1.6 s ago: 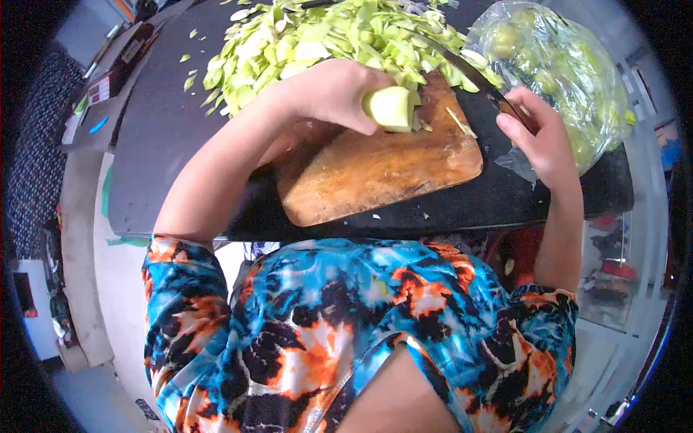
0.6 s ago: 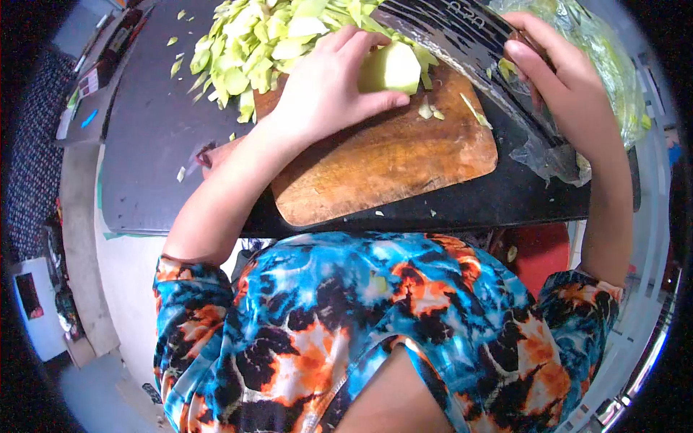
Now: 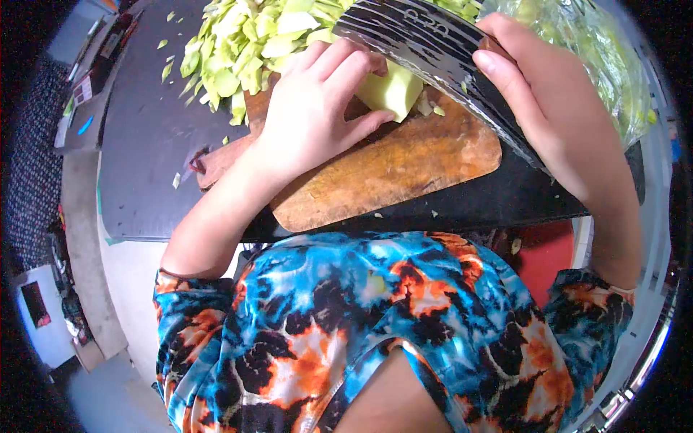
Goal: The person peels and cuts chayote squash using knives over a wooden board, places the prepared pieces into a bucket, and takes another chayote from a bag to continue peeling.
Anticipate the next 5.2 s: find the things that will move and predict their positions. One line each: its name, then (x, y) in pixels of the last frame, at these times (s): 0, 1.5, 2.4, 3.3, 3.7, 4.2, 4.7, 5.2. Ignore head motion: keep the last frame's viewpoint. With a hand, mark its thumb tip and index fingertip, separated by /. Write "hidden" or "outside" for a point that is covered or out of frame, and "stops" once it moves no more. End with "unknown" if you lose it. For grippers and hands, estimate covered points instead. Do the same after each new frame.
cleaver with wooden handle: (444, 60) (426, 100) (460, 38) (372, 27) (356, 50) (351, 57) (348, 59) (346, 63)
peeled chayote half with seed cavity: (392, 89) (385, 91) (365, 65) (253, 25) (266, 39) (263, 43) (274, 44) (272, 48)
left hand: (377, 113)/(376, 69) (383, 118)/(379, 63) (375, 107)/(363, 24) (240, 12)/(267, 4) (217, 21)/(268, 11) (210, 17)/(267, 5) (227, 17)/(262, 17) (227, 13)/(271, 14)
right hand: (488, 55)/(479, 31) (416, 71)/(429, 67) outside/(490, 18) outside (407, 28)/outside (406, 34)/outside (419, 53)/outside (419, 64)/(349, 12)

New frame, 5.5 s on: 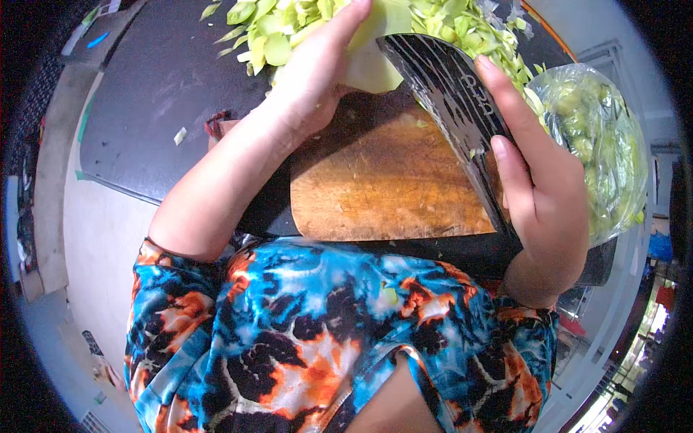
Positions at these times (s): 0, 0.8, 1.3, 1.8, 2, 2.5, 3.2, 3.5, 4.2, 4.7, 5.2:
cleaver with wooden handle: (459, 117) (444, 116) (431, 113) (415, 105) (413, 103) (441, 109) (522, 121) (524, 132) (469, 32) (509, 91) (508, 100)
peeled chayote half with seed cavity: (374, 49) (361, 50) (352, 48) (340, 42) (339, 40) (357, 23) (509, 36) (560, 89) (567, 104) (574, 118) (574, 127)
left hand: outside/(386, 11) outside/(376, 7) outside/(385, 4) (299, 2)/(341, 4) outside outside outside/(511, 0) (541, 159)/(539, 72) (429, 2)/(425, 3) (468, 74)/(463, 30) (464, 88)/(469, 46)
right hand: (509, 146)/(483, 77) (491, 116)/(469, 51) (475, 106)/(448, 55) (458, 96)/(433, 51) (456, 99)/(432, 51) (490, 115)/(481, 51) (570, 103)/(537, 79) (580, 109)/(540, 78) (595, 125)/(566, 86) (603, 133)/(577, 93) (600, 125)/(584, 92)

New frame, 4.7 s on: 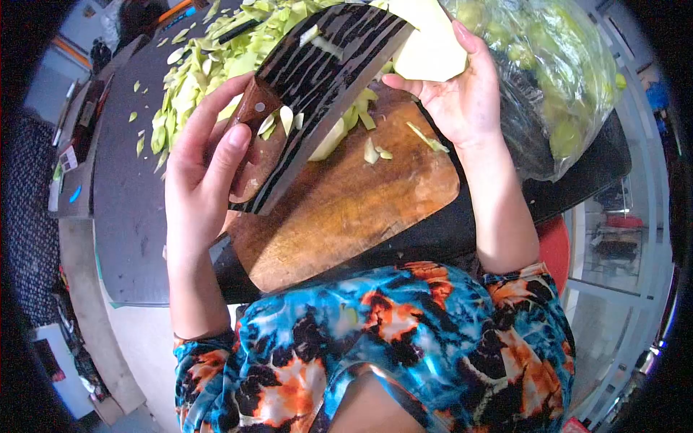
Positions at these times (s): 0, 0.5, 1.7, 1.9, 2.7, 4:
cleaver with wooden handle: (309, 92) (313, 100) (359, 118) (378, 121) (331, 121) (389, 132)
peeled chayote half with seed cavity: (429, 43) (430, 52) (456, 50) (463, 47) (497, 53) (474, 57)
left hand: (242, 127)/(239, 85) (251, 136)/(250, 93) (295, 142)/(298, 101) (325, 145)/(321, 105) (259, 139)/(274, 103) (340, 202)/(379, 158)
right hand: (469, 29)/(416, 15) (452, 25)/(416, 9) (504, 37)/outside (513, 37)/outside (512, 39)/(493, 29) (494, 35)/(475, 27)

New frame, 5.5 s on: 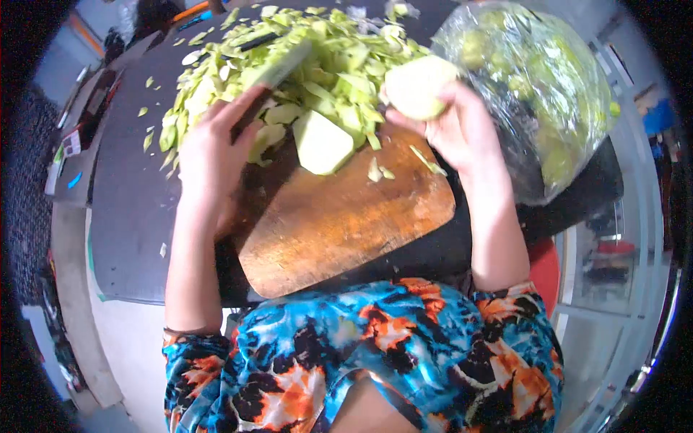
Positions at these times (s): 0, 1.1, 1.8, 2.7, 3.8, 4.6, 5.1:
cleaver with wooden handle: (265, 84) (261, 104) stops
peeled chayote half with seed cavity: (420, 87) (379, 111) (421, 89) (434, 82) (129, 133) (169, 129) (219, 137)
small black-handled knife: (261, 40) (261, 40) (261, 40) (261, 40) (261, 40) (276, 31) (351, 85)
left hand: (256, 126)/(255, 93) (340, 280)/(361, 264) (333, 294)/(355, 285) (363, 307)/(378, 294) (120, 134)/(138, 122) (173, 140)/(195, 125) (241, 160)/(240, 138)
right hand: (437, 84)/(414, 64) (405, 95)/(378, 81) (440, 76)/(419, 67) (452, 68)/(430, 62) (229, 170)/(231, 135) (292, 47)/(292, 28) (391, 100)/(364, 68)

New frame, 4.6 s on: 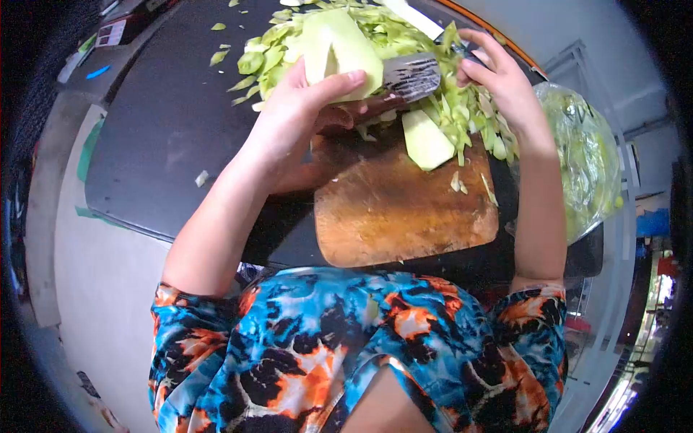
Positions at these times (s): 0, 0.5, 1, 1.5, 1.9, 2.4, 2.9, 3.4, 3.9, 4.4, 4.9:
peeled chayote half with seed cavity: (340, 54) (375, 92) (378, 96) (384, 109) (384, 106) (387, 103) (385, 111) (366, 98) (355, 92) (384, 101) (453, 99)
small black-handled knife: (442, 36) (472, 110) (453, 122) (448, 125) (454, 130) (448, 137) (443, 133) (427, 129) (421, 135) (471, 142) (470, 74)
left hand: (357, 67)/(358, 67) (397, 125)/(384, 103) (399, 137)/(388, 111) (398, 147)/(393, 99) (401, 144)/(387, 94) (403, 145)/(388, 89) (370, 85)/(387, 95) (334, 76)/(368, 81) (322, 73)/(357, 67) (361, 78)/(394, 92) (435, 84)/(448, 92)
right hand: (461, 61)/(459, 43) (500, 138)/(493, 105) (499, 152)/(477, 122) (509, 145)/(470, 113) (496, 148)/(465, 119) (485, 153)/(462, 125) (476, 152)/(452, 124) (457, 149)/(437, 119) (442, 151)/(421, 122) (504, 157)/(478, 122) (460, 138)/(448, 112)

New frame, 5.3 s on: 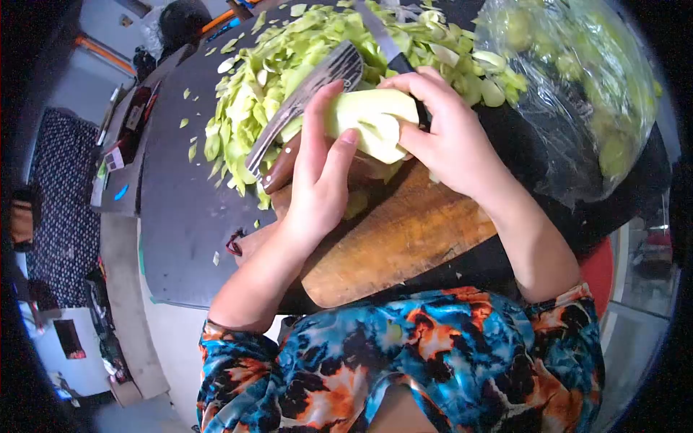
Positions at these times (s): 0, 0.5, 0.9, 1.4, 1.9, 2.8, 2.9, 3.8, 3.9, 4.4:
peeled chayote half with seed cavity: (372, 121) (386, 123) (380, 111) (362, 96) (300, 87) (312, 95) (321, 103) (316, 103) (314, 103) (296, 102)
small black-handled knife: (394, 56) (395, 62) (410, 43) (407, 36) (360, 55) (388, 115) (393, 125) (393, 136) (392, 135) (380, 131)
left hand: (349, 130)/(332, 81) (395, 142)/(372, 88) (350, 104)/(348, 77) (307, 88)/(267, 50) (327, 114)/(296, 78) (312, 97)/(305, 72) (308, 98)/(311, 79) (296, 98)/(307, 87) (293, 99)/(305, 81) (271, 99)/(287, 86)
right hand: (393, 123)/(387, 95) (384, 124)/(398, 104) (406, 98)/(398, 84) (401, 99)/(387, 76) (450, 111)/(411, 60) (470, 148)/(431, 115) (466, 151)/(429, 121) (437, 150)/(408, 123) (432, 146)/(403, 120) (410, 139)/(384, 117)

